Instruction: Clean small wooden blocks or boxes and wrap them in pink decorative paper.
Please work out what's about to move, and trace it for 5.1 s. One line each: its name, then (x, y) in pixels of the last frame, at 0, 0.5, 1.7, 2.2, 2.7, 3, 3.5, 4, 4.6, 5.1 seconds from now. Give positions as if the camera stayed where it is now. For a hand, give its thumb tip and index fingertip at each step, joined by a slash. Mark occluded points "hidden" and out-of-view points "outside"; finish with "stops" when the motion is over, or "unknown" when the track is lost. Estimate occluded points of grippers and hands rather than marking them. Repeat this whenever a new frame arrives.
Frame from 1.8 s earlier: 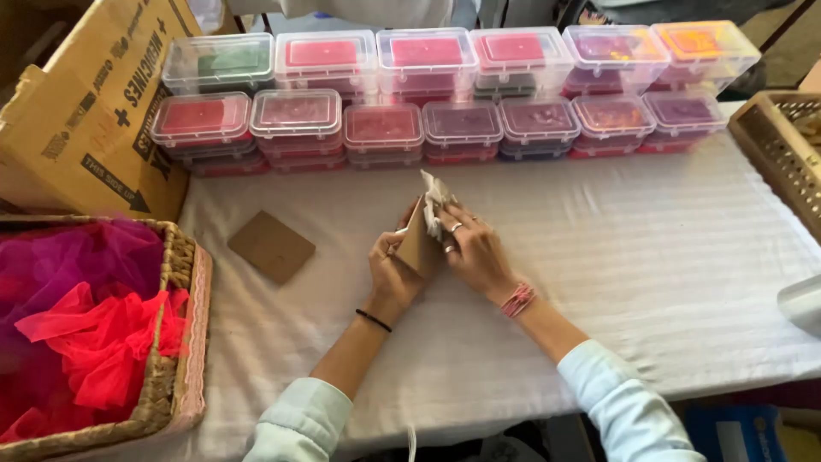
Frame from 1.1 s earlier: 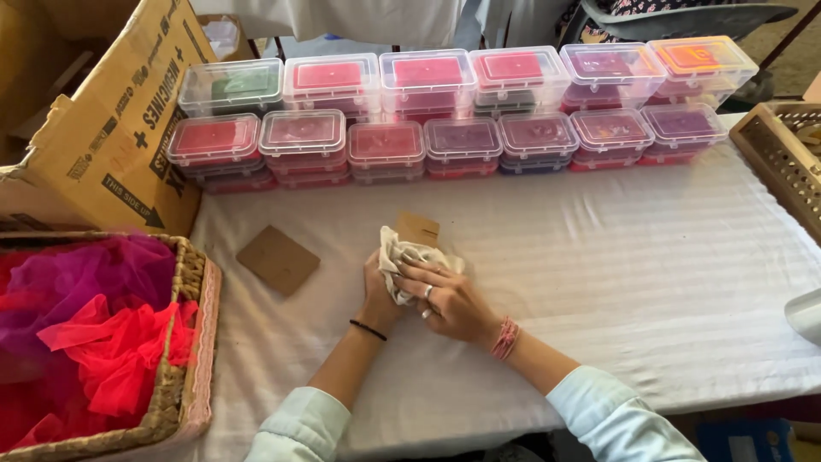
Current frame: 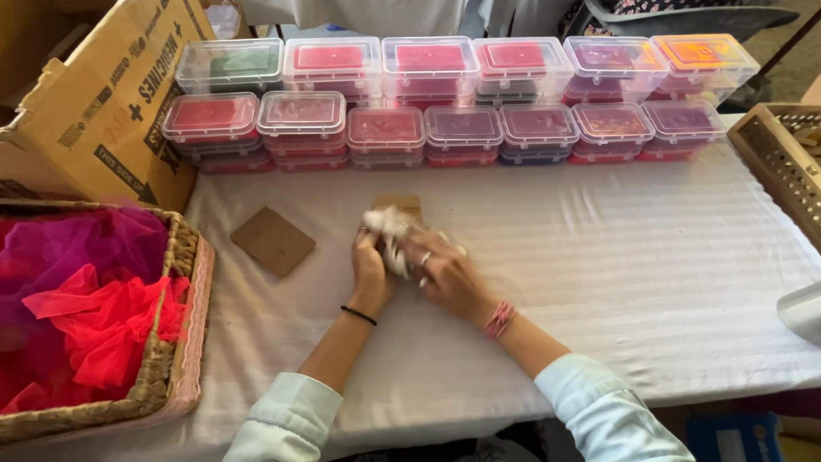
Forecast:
flat brown wooden block: (398, 228) (371, 213) (421, 228) (417, 225) (410, 220) (419, 233) (436, 241) (420, 231) (428, 226) (435, 229)
white cleaning cloth: (398, 237) (397, 243) (415, 235) (410, 238) (409, 244) (438, 195) (454, 198) (449, 223) (448, 211) (418, 208)
left hand: (374, 224)/(383, 204) (350, 217)/(344, 197) (386, 221)/(426, 214) (368, 217)/(424, 216) (355, 214)/(414, 208) (369, 213)/(422, 209) (417, 230)/(432, 230) (407, 224)/(409, 216) (411, 232)/(429, 214) (401, 225)/(435, 212)
right hand: (420, 269)/(403, 244) (421, 267)/(410, 249) (422, 271)/(412, 242) (418, 275)/(402, 242) (413, 278)/(399, 244) (445, 240)/(434, 207) (457, 219)/(454, 197) (448, 229)/(438, 226) (442, 246)/(445, 205) (441, 252)/(421, 219)

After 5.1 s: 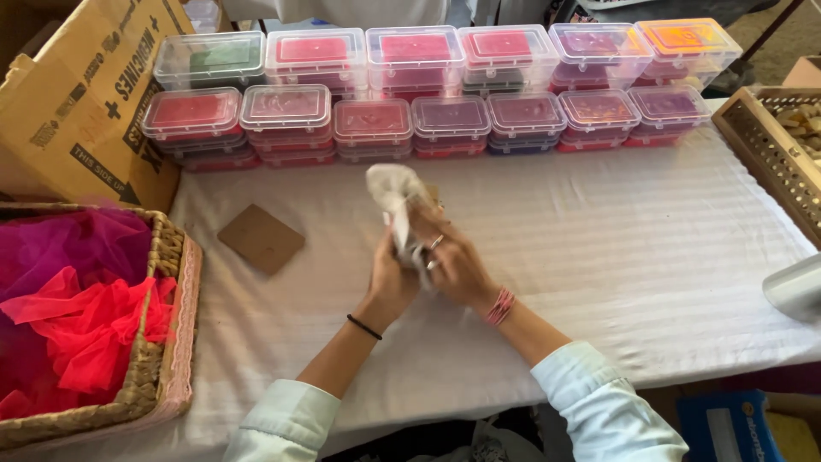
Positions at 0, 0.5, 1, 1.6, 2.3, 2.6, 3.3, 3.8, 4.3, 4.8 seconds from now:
flat brown wooden block: (419, 226) (414, 232) (447, 245) (426, 229) (396, 217) (374, 222) (399, 223) (367, 213) (367, 218) (401, 231)
white cleaning cloth: (400, 205) (391, 220) (457, 213) (450, 235) (469, 206) (395, 215) (418, 198) (377, 221) (403, 210) (426, 224)
left hand: (385, 223)/(420, 209) (368, 225)/(409, 215) (440, 244)/(448, 253) (413, 232)/(423, 241) (392, 223)/(399, 224) (379, 230)/(393, 226) (383, 225)/(401, 240) (351, 226)/(370, 224) (352, 223)/(367, 216) (386, 228)/(414, 219)
right hand: (425, 249)/(404, 216) (410, 262)/(395, 222) (471, 203)/(459, 211) (451, 226)/(441, 231) (461, 212)/(469, 193) (405, 264)/(397, 234) (404, 265)/(409, 220) (392, 283)/(381, 248) (411, 262)/(399, 237) (428, 248)/(420, 219)

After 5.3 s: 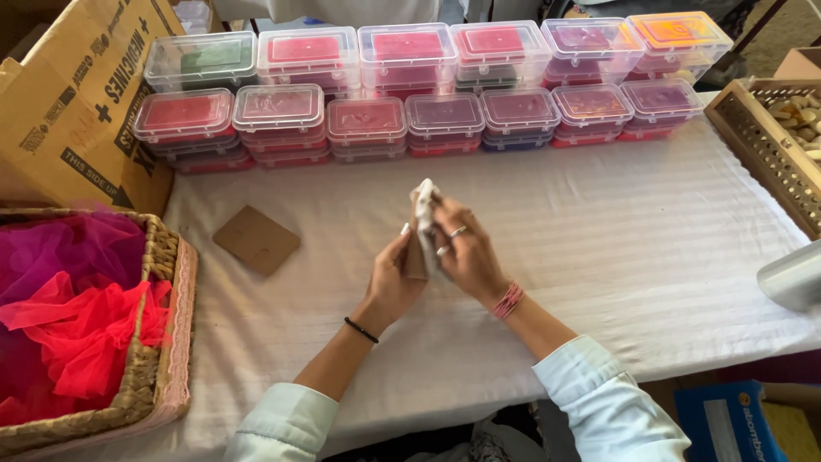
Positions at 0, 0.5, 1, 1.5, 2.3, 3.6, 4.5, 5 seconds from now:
flat brown wooden block: (416, 241) (426, 252) (432, 264) (430, 249) (421, 234) (405, 234) (430, 252) (410, 235)
white cleaning cloth: (426, 216) (440, 214) (445, 236) (471, 210) (457, 213) (410, 219) (442, 222) (434, 234)
left hand: (403, 232)/(428, 225) (396, 231)/(438, 235) (408, 226)/(446, 235) (402, 221)/(444, 226) (403, 223)/(421, 224) (386, 226)/(418, 219) (415, 231)/(416, 258) (390, 221)/(404, 244)
right hand: (437, 231)/(431, 206) (453, 221)/(439, 196) (443, 225)/(443, 216) (490, 197)/(484, 192) (468, 211)/(456, 197) (426, 266)/(400, 225) (439, 221)/(438, 204) (437, 224)/(430, 225)

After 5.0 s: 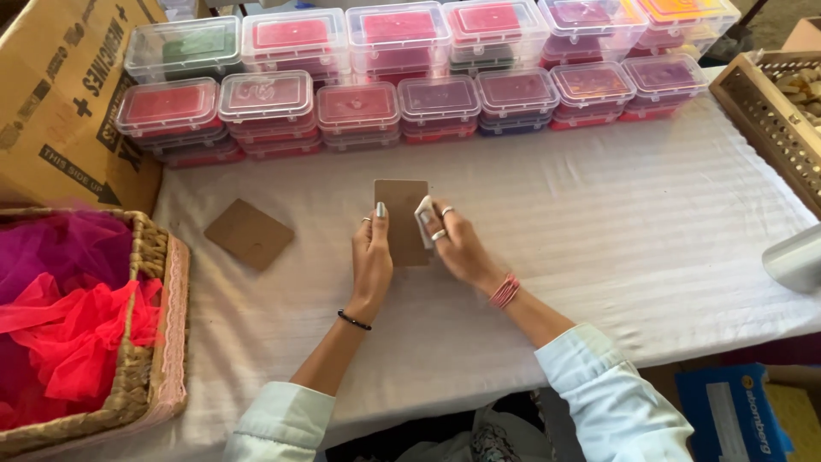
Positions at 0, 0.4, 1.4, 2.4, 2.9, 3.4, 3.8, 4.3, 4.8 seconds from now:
flat brown wooden block: (402, 222) (379, 211) (380, 209) (395, 218) (430, 262) (423, 248) (404, 234) (370, 212) (366, 220)
white cleaning cloth: (426, 221) (418, 243) (444, 194) (389, 227) (432, 216) (446, 195) (413, 209) (415, 216) (396, 241)
left hand: (380, 208)/(395, 231) (354, 205)/(375, 224) (364, 208)/(365, 199) (372, 211)/(406, 207) (414, 223)/(450, 248) (405, 218)/(443, 231) (380, 212)/(409, 211) (349, 196)/(371, 192) (349, 201)/(339, 197)
right hand: (429, 210)/(421, 211) (411, 235)/(416, 246) (448, 194)/(446, 191) (412, 257)/(389, 224) (435, 209)/(436, 211) (459, 191)/(449, 190) (430, 239)/(411, 205) (427, 235)/(409, 226) (415, 254)/(398, 237)

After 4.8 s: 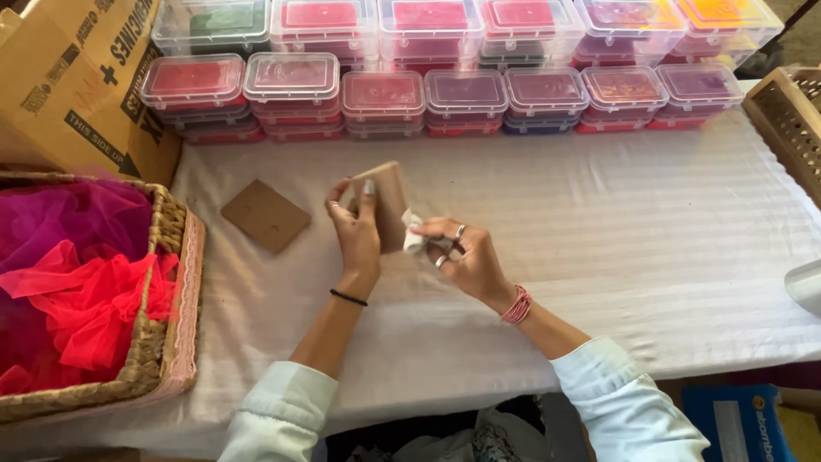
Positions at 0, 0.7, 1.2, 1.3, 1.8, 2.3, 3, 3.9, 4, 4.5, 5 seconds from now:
flat brown wooden block: (382, 208) (405, 210) (427, 231) (425, 214) (404, 208) (444, 235) (399, 204) (423, 211) (406, 204) (410, 201) (526, 167)
white cleaning cloth: (413, 231) (424, 204) (444, 193) (415, 220) (432, 202) (458, 195) (438, 228) (431, 197) (406, 227) (453, 222) (523, 192)
left hand: (368, 186)/(356, 182) (377, 196)/(408, 190) (409, 209)/(436, 204) (398, 204)/(427, 204) (374, 194)/(406, 189) (435, 213)/(444, 217) (380, 193)/(366, 178) (397, 202)/(430, 198) (377, 194)/(419, 186) (378, 201)/(403, 194) (314, 192)/(231, 167)
right hand: (431, 246)/(416, 227) (433, 245)/(423, 222) (448, 223)/(436, 201) (428, 250)/(415, 227) (444, 228)/(433, 196) (462, 199)/(458, 184) (436, 240)/(432, 211) (452, 234)/(431, 198) (435, 256)/(405, 228) (466, 223)/(468, 226) (526, 178)/(532, 171)

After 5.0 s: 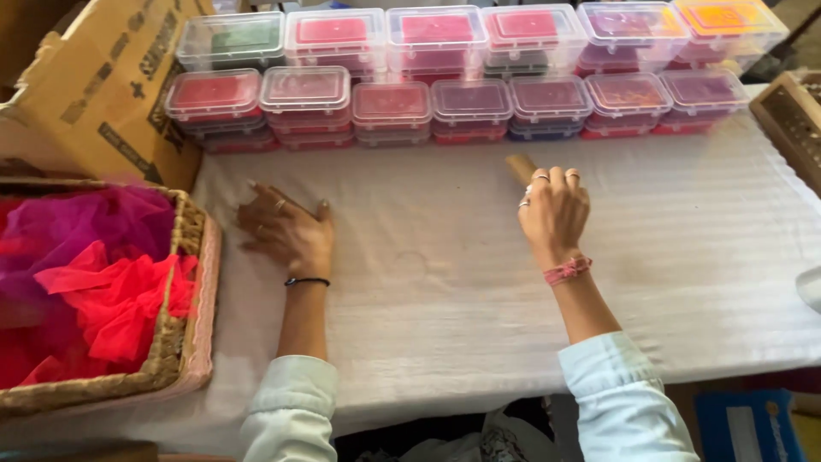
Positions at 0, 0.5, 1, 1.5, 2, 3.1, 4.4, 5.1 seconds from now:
flat brown wooden block: (529, 177) (537, 196) stops
flat brown wooden block: (272, 218) (415, 214) (429, 232) (424, 237) (427, 238) (427, 226) (409, 209) (415, 202)
white cleaning cloth: (527, 201) (484, 196) (440, 192) (432, 197) (426, 204) (468, 214) (447, 206) (430, 201)
left hand: (326, 205)/(249, 182) (400, 211)/(400, 193) (393, 207)/(437, 207) (388, 209)/(434, 212) (402, 211)/(430, 209) (399, 213)/(417, 210) (413, 213)/(404, 203) (400, 211)/(410, 202)
right hand: (530, 188)/(535, 180) (486, 203)/(492, 181) (453, 241)/(432, 206) (450, 239)/(428, 206) (435, 237)/(421, 211) (461, 217)/(462, 199) (457, 235)/(445, 204) (439, 241)/(419, 211)

